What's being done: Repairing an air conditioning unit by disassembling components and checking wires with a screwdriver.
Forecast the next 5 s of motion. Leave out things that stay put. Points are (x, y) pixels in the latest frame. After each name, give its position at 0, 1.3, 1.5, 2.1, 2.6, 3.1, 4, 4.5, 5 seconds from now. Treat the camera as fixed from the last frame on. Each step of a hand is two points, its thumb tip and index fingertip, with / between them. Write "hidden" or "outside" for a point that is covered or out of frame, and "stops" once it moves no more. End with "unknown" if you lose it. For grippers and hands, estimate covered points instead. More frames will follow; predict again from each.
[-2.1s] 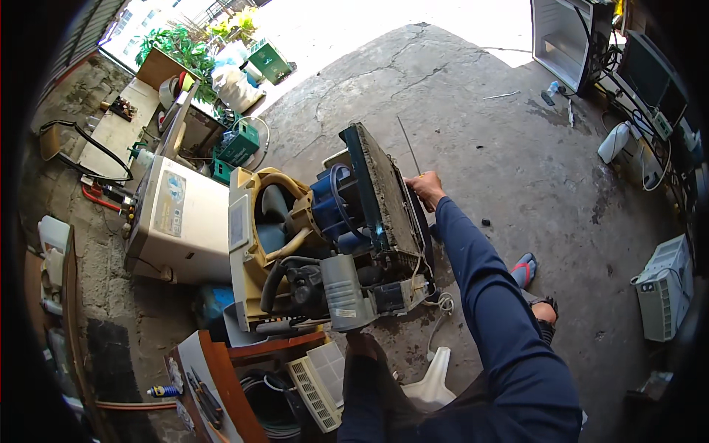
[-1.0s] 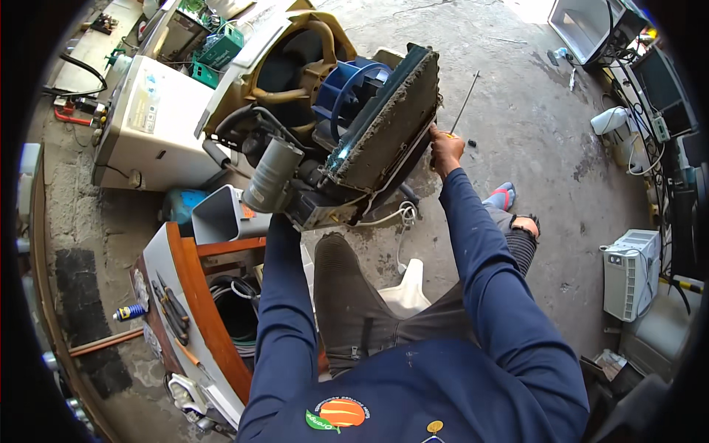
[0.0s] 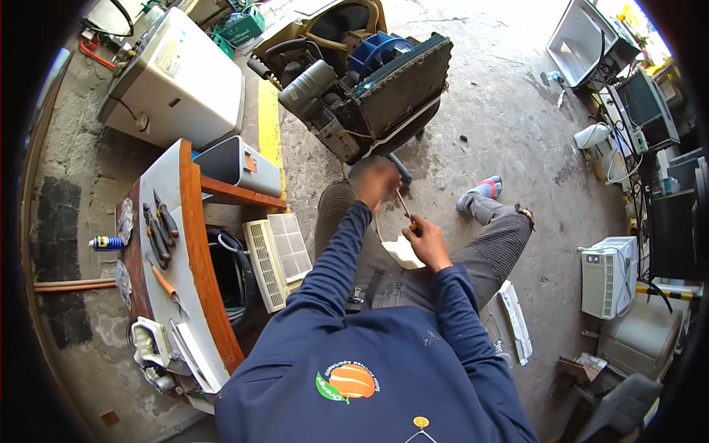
left hand: (388, 169)/(392, 166) (351, 164)/(356, 164) (351, 166)/(356, 167) (371, 171)/(379, 178) (356, 166)/(363, 163) (356, 166)/(361, 161) (357, 165)/(361, 157) stops
right hand: (408, 230)/(410, 218) (414, 233)/(411, 220) (418, 231)/(408, 223) (419, 231)/(420, 210) (417, 228)/(411, 215) (417, 231)/(414, 215) (418, 228)/(412, 214) (415, 233)/(412, 212) (424, 233)/(419, 215)

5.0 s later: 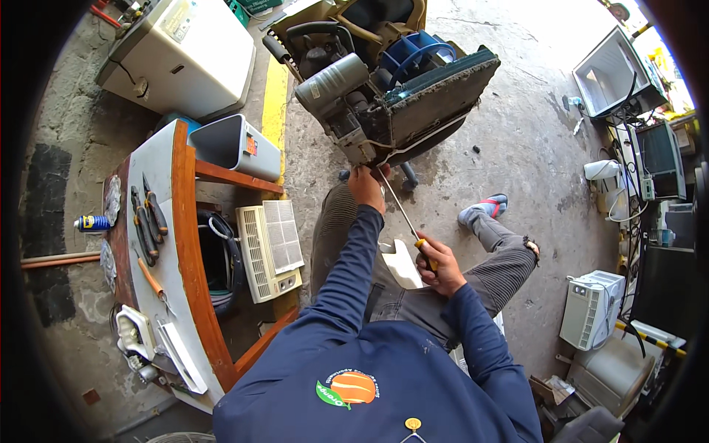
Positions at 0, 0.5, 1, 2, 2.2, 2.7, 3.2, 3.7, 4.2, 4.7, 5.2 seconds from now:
long screwdriver with yellow and black handle: (409, 223) (415, 221) (414, 223) (418, 221) stops
left hand: (365, 167)/(370, 157) (366, 168)/(374, 160) (364, 167)/(371, 159) (363, 168)/(370, 161) (363, 168)/(371, 162) (381, 173)/(384, 169) (376, 169)/(379, 164) stops
right hand: (426, 252)/(423, 232) (427, 248)/(429, 227) (430, 247)/(420, 230) (443, 241)/(446, 217) (450, 240)/(440, 223) (436, 247)/(434, 231) (434, 248)/(438, 231) (431, 250)/(437, 229) (436, 251)/(434, 233) (440, 248)/(443, 227) (433, 250)/(436, 229)

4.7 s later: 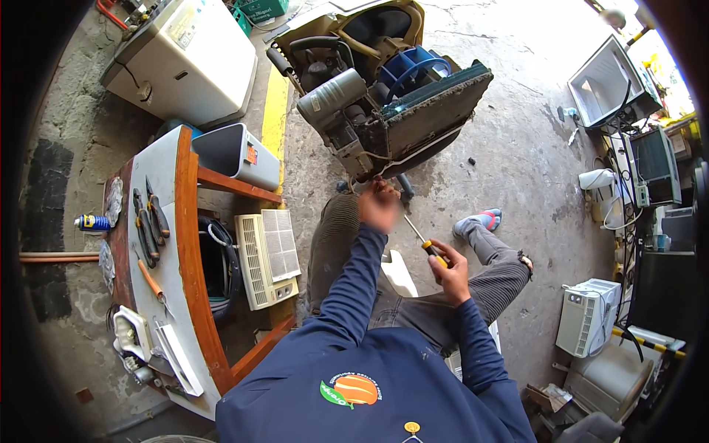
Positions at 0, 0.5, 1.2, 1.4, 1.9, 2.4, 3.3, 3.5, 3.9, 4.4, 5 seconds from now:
left hand: (376, 182)/(376, 178) (376, 182)/(376, 177) (357, 156)/(287, 108) (360, 174)/(294, 135) (386, 187)/(389, 189) (378, 178)/(382, 176) (383, 178)/(388, 175) (381, 178)/(385, 175) (383, 181)/(387, 176) (381, 181)/(389, 177) (389, 187)/(396, 192)
right hand: (434, 258)/(436, 237) (427, 259)/(431, 239) (436, 256)/(432, 241) (440, 256)/(428, 244) (426, 260)/(430, 242) (432, 255)/(437, 236) (434, 263)/(435, 249) (433, 260)/(436, 244) (434, 257)/(435, 240) (436, 262)/(439, 245) (438, 268)/(445, 252)

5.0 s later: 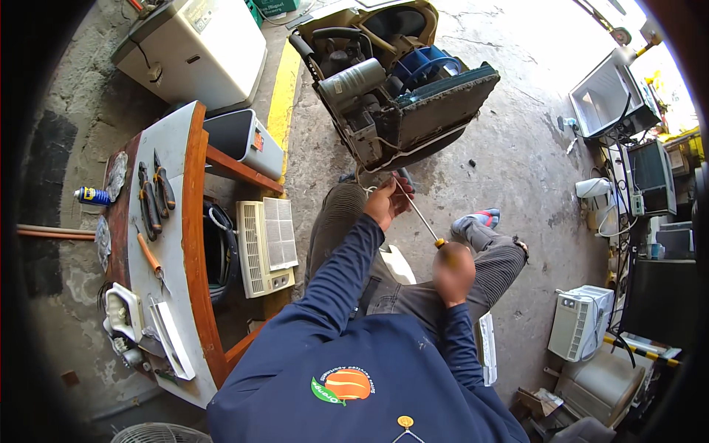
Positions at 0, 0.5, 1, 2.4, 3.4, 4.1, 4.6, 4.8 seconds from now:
long screwdriver with yellow and black handle: (429, 227) (433, 246) (494, 229) (456, 151) (466, 199) (441, 216) (443, 211) (446, 212)
left hand: (393, 178)/(399, 183) (380, 190)/(388, 199) (347, 191)/(348, 191) (320, 151)/(334, 147) (375, 173)/(378, 175) (449, 145)/(454, 148) (454, 135)/(456, 142) (448, 139)/(447, 149)
right hand: (438, 258)/(446, 243) (450, 276)/(454, 259) (514, 228)/(537, 216) (455, 159)/(457, 133) (460, 196)/(465, 188) (432, 258)/(442, 237) (440, 251)/(440, 231) (439, 249)/(446, 228)

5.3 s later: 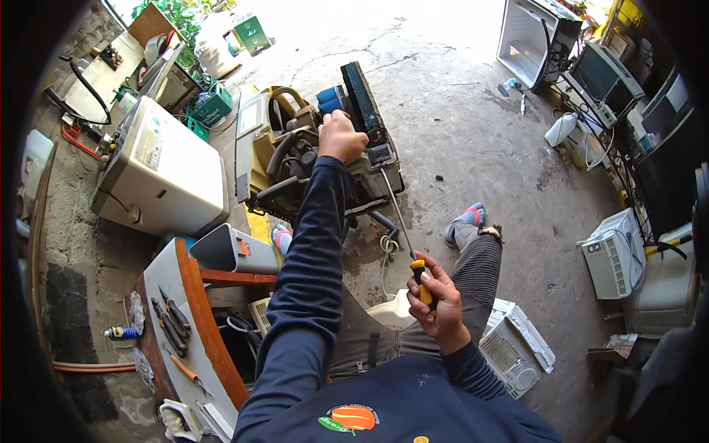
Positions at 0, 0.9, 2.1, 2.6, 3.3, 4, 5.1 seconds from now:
left hand: (359, 137)/(345, 124) (396, 192)/(409, 199) (378, 171)/(392, 170) stops
right hand: (428, 282)/(417, 255) (421, 282)/(427, 254) (418, 294)/(428, 261) (419, 302)/(421, 264) (434, 307)/(423, 267) (432, 290)/(443, 263) (423, 296)/(435, 266)

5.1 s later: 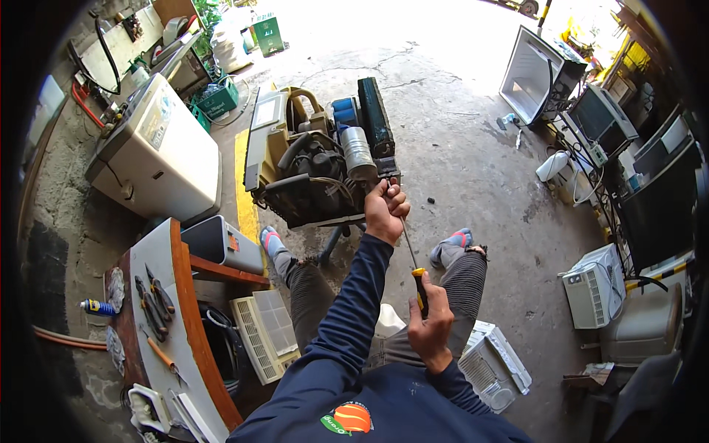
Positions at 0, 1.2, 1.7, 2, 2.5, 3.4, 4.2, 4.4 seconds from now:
long screwdriver with yellow and black handle: (413, 255) (417, 255) (421, 260) (439, 268) (403, 304) (378, 279) (374, 286) (388, 289)
left hand: (383, 179)/(390, 180) (384, 178)/(389, 180) (383, 182)/(389, 183) (378, 200)/(387, 206) (273, 309)/(277, 307) (195, 421)/(187, 414) (341, 310)/(331, 280) (391, 220)/(351, 202)
right hand: (413, 302)/(427, 274) (429, 302)/(428, 285) (428, 302)/(433, 289) (440, 311)/(449, 296) (407, 306)/(405, 293) (377, 282)/(378, 273) (389, 292)/(394, 280) (400, 292)/(406, 280)

